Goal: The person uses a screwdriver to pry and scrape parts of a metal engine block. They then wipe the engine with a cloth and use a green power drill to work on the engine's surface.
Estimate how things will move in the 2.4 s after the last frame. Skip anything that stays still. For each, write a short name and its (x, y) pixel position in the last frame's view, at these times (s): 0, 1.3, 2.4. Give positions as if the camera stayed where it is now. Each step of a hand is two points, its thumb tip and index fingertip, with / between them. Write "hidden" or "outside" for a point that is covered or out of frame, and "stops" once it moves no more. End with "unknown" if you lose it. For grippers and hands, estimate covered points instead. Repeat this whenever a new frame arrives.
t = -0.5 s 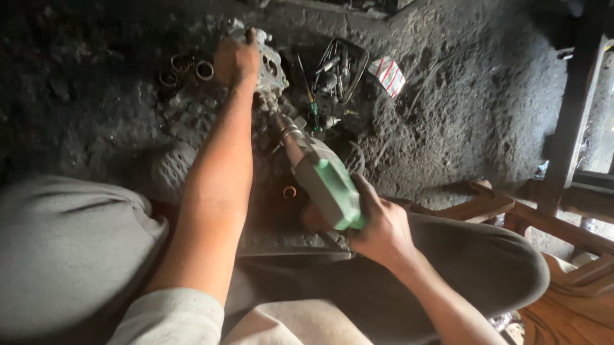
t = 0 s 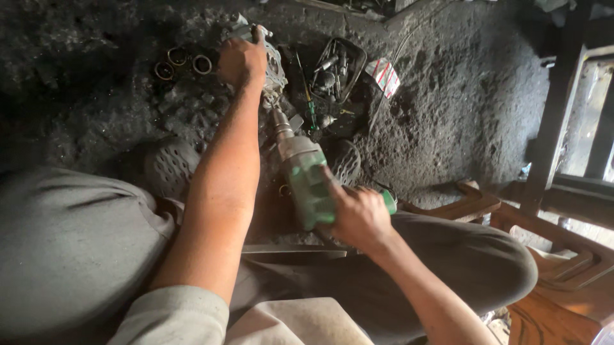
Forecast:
green power drill: (307, 179) (340, 138) (288, 182)
metal engine block: (264, 62) (261, 63) (250, 57)
left hand: (259, 24)/(229, 41) (260, 22)/(233, 42) (241, 12)/(222, 42)
right hand: (327, 227)/(329, 167) (368, 182)/(365, 135) (316, 214)/(315, 170)

